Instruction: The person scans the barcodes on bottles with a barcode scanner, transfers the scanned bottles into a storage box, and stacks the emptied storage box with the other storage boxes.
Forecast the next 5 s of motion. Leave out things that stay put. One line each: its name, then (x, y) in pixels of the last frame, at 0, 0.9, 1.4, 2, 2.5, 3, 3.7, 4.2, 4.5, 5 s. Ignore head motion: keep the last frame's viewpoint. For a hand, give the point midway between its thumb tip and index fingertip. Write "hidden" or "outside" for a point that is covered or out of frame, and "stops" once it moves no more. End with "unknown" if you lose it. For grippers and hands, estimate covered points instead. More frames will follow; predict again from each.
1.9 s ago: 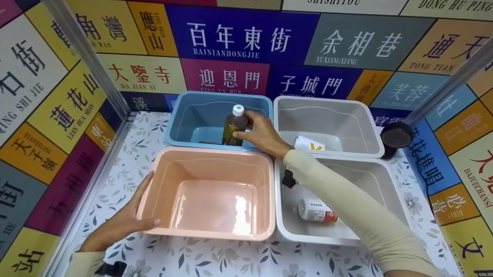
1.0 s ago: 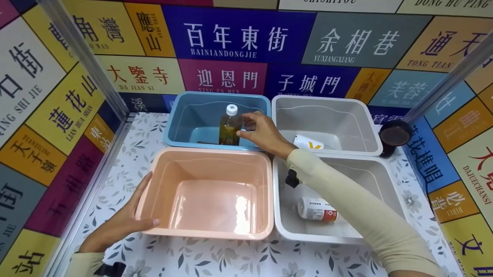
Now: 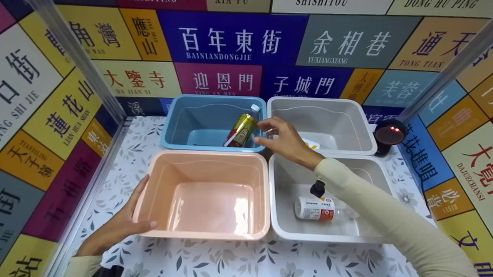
right hand: (260, 129) (282, 149) (294, 160) (307, 174) (315, 183) (321, 188) (324, 199) (325, 205) (324, 208) (325, 199)

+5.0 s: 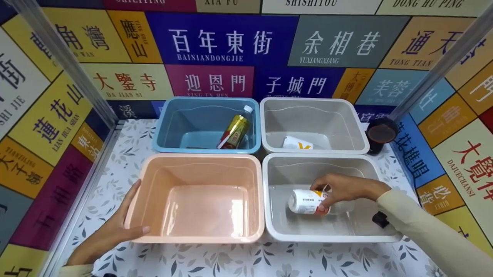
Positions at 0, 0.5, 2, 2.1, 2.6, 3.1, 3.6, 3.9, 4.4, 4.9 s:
clear bottle with white and orange label: (319, 202) (323, 190) (343, 170) (346, 168) (364, 155) (380, 148) (387, 148) (393, 148) (397, 151) (400, 149)
right hand: (319, 199) (325, 188) (347, 167) (349, 165) (366, 152) (381, 145) (390, 144) (395, 143) (401, 147) (405, 147)

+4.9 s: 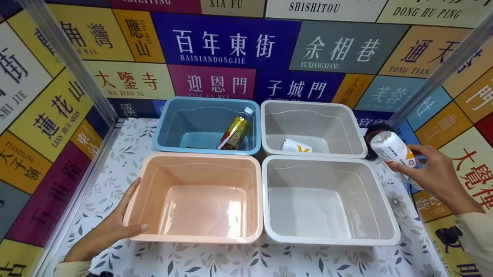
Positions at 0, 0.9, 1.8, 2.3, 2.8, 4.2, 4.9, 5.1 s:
clear bottle with white and orange label: (398, 154) (400, 157) (398, 156) (397, 154) (397, 148) (392, 139) (383, 137) (381, 137)
right hand: (402, 152) (406, 157) (403, 154) (402, 152) (402, 147) (396, 137) (388, 136) (385, 136)

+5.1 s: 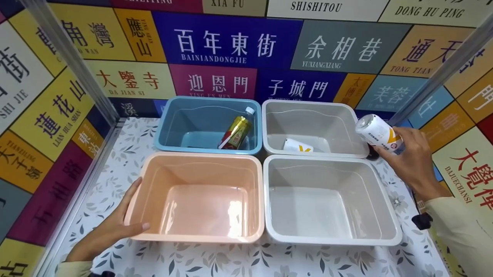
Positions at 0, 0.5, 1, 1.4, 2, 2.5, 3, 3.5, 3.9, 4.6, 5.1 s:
clear bottle with white and orange label: (383, 137) (377, 138) (372, 138) (369, 138) (360, 136) (350, 134) (341, 133) (333, 132) (329, 131) (324, 134) (322, 136)
right hand: (387, 135) (382, 136) (375, 137) (372, 137) (362, 135) (352, 133) (343, 132) (335, 129) (331, 129) (325, 132) (322, 133)

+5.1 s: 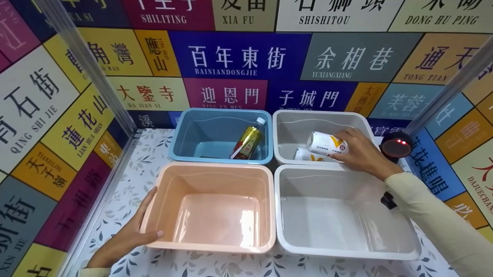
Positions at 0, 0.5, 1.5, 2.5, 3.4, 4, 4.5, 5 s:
clear bottle with white and orange label: (334, 145) (331, 147) (329, 149) (317, 147) (319, 155) stops
right hand: (334, 143) (332, 145) (329, 146) (337, 149) (364, 161) (379, 172) (381, 182) (389, 193)

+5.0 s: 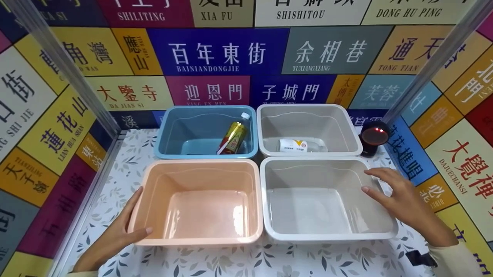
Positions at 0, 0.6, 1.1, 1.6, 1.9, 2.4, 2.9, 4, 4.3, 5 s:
white plastic storage box: (327, 199) (327, 199) (327, 199) (327, 199) (327, 199) (327, 199) (327, 198) (337, 204) stops
left hand: (152, 201) (152, 201) (152, 201) (152, 201) (152, 201) (151, 195) (153, 190) (183, 189) (193, 188) (224, 191)
right hand: (367, 177) (371, 189) (372, 193) (381, 196) (386, 198) (386, 196) (388, 196) (402, 203) stops

